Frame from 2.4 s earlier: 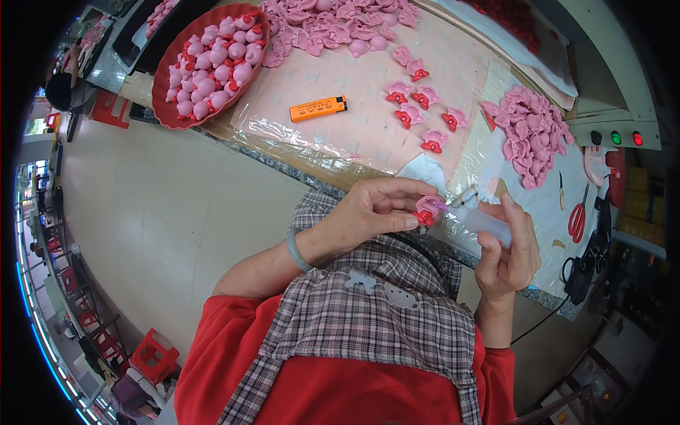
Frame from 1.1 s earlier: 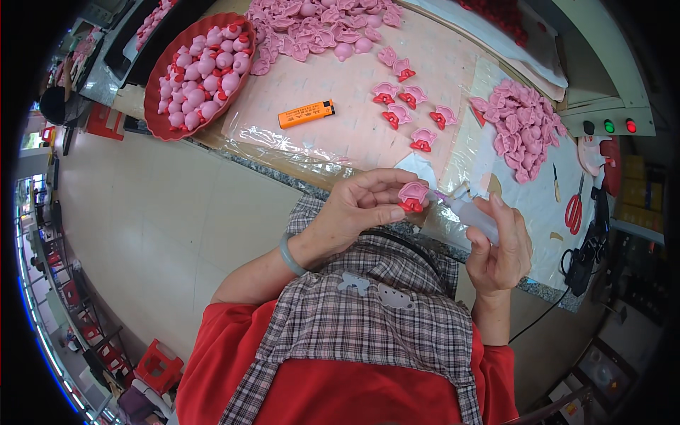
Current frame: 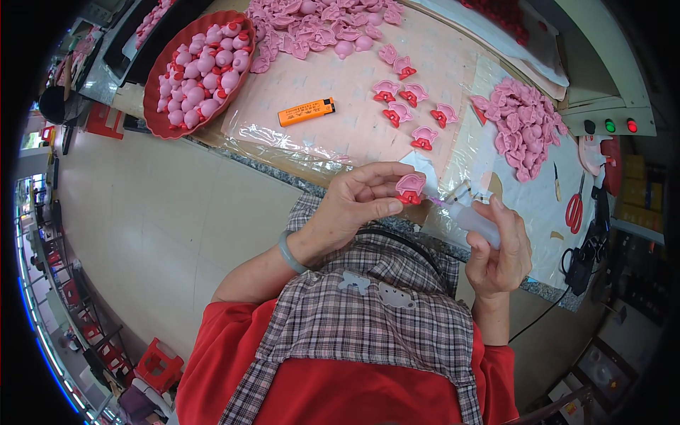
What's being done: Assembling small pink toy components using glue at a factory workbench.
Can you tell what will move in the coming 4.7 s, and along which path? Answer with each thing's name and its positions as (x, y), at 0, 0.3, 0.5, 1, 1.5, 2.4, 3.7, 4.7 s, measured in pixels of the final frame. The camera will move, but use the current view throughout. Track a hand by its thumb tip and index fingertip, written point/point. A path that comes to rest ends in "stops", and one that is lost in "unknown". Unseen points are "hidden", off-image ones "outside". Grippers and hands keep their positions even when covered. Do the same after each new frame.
translucent glue bottle: (473, 221) (471, 222) (471, 220) (473, 216) (474, 218) (467, 222) (372, 140) (372, 140)
pink toy half with red feet: (410, 188) (410, 189) (411, 190) (412, 193) (411, 190) (411, 190) (414, 242) (415, 224)
pink domed toy shell: hidden hidden hidden hidden hidden hidden (507, 149) (472, 153)
right hand: (464, 230)/(498, 193) (460, 230)/(494, 193) (457, 230)/(492, 194) (458, 224)/(491, 187) (465, 224)/(497, 187) (457, 230)/(486, 191) (501, 150)/(510, 148) (475, 158)/(480, 145)

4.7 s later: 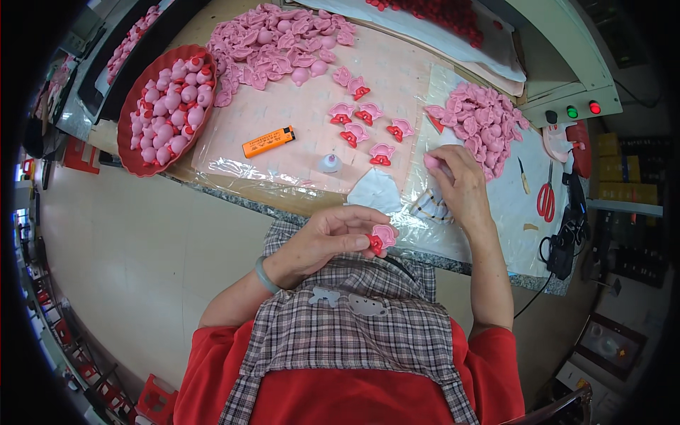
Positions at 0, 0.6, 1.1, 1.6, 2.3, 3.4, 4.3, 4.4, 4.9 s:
pink toy half with red feet: (380, 238) (382, 225) (379, 228) (376, 224) (383, 217) (387, 225) stops
pink domed toy shell: (431, 161) (398, 217) (386, 221) (383, 216) (392, 214) (382, 219) stops
left hand: (367, 241)/(387, 221) (372, 232)/(386, 205) (373, 233)/(381, 207) (371, 225)/(378, 197) (372, 219)/(384, 199) (374, 227)/(378, 215) stops
right hand: (435, 166)/(438, 153) (399, 230)/(405, 203) (393, 233)/(394, 214) (386, 239)/(384, 208) (387, 226)/(389, 197) (384, 232)/(391, 208) (387, 231)/(388, 207) stops

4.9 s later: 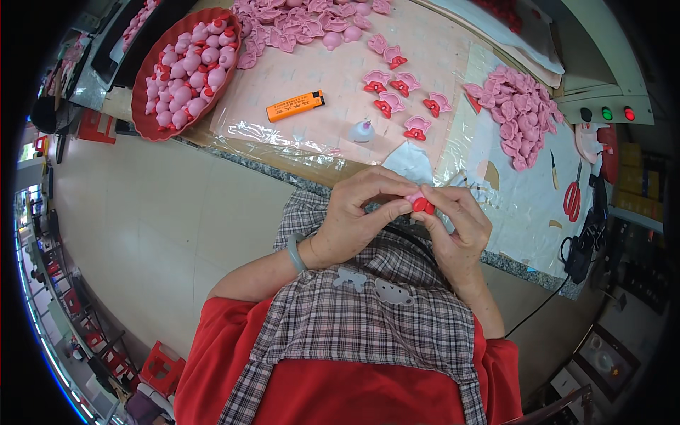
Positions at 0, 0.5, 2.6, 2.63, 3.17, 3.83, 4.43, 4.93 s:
pink toy half with red feet: (421, 203) (404, 193) (420, 208) (421, 209) (412, 211) (413, 205) stops
left hand: (408, 205)/(413, 192) (403, 204)/(411, 174) (406, 204)/(414, 182) (405, 204)/(412, 183) (406, 210)/(403, 191) (411, 210)/(424, 185) (412, 217)/(422, 195) (413, 213)/(422, 185)
right hand: (420, 210)/(425, 183) (418, 208)/(427, 184) (409, 217)/(429, 177) (407, 216)/(427, 176) (408, 212)/(417, 185) (423, 211)/(432, 192) (420, 207)/(429, 197) (420, 205)/(430, 189)

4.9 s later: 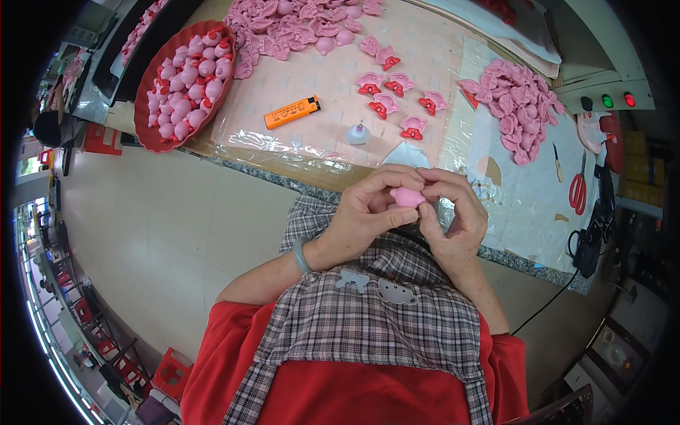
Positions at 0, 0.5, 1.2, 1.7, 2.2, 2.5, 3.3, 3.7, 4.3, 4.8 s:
translucent glue bottle: (358, 135) (358, 135) (358, 135) (358, 135) (358, 135) (358, 135) (358, 135) (358, 135) (358, 135) (401, 164)
pink toy half with red feet: (369, 84) (369, 84) (369, 84) (369, 84) (369, 84) (369, 84) (369, 84) (369, 84) (369, 87) (376, 110)
left hand: (412, 213)/(421, 184) (407, 201)/(414, 179) (408, 206)/(409, 189) (406, 205)/(409, 190) (397, 190)/(410, 169) (402, 201)/(413, 176) (182, 80)/(169, 72) (179, 63)/(174, 47) (361, 99)/(379, 74) (369, 130)/(380, 91)
right hand: (420, 204)/(429, 188) (410, 209)/(423, 178) (409, 210)/(420, 184) (408, 210)/(420, 185) (407, 209)/(424, 179) (411, 205)/(424, 179) (449, 191)/(449, 171) (444, 188)/(443, 170) (366, 155)/(370, 115) (392, 170)/(396, 143)

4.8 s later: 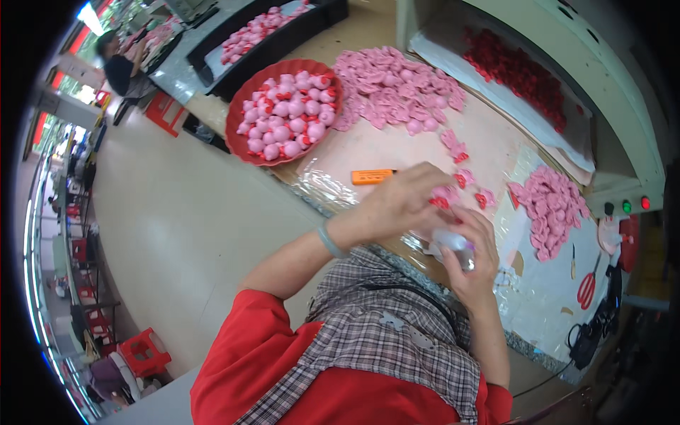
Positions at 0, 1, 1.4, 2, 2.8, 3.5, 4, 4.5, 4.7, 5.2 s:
translucent glue bottle: (455, 243) (503, 254) (509, 265) (500, 282) (492, 283) (488, 284) (489, 284) stops
pink toy half with red feet: (443, 195) (444, 250) (452, 260) (454, 265) stops
left hand: (436, 211)/(453, 183) (434, 253)/(456, 233) (443, 266)/(464, 242) (442, 277)/(460, 247) unknown
right hand: (444, 246)/(454, 226) (502, 258)/(506, 243) (508, 270)/(521, 245) (503, 287)/(521, 260) (491, 289)/(512, 262) (483, 290)/(506, 266) (485, 290)/(506, 266) unknown

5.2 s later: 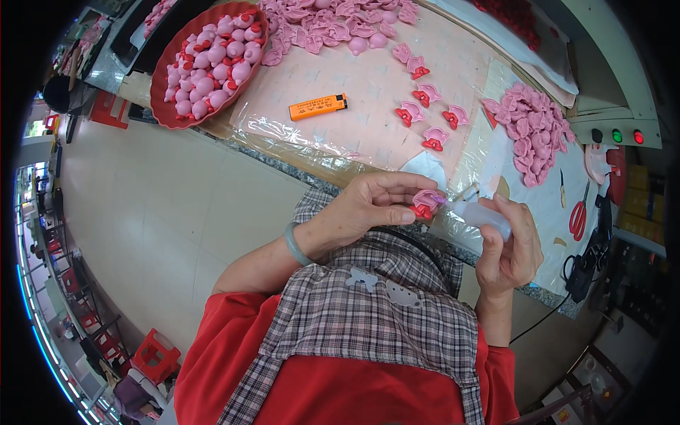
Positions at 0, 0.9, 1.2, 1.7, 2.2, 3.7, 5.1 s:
translucent glue bottle: (481, 218) (479, 217) (480, 216) (482, 214) (484, 217) (474, 217) (468, 225)
pink toy half with red feet: (426, 204) (421, 195) (420, 193) (419, 189) (419, 189) (417, 191) hidden
right hand: (475, 222)/(499, 194) (470, 224)/(497, 199) (471, 223)/(499, 198) (477, 222)/(503, 199) (475, 225)/(504, 200) (464, 221)/(491, 197) (459, 231)/(485, 205)

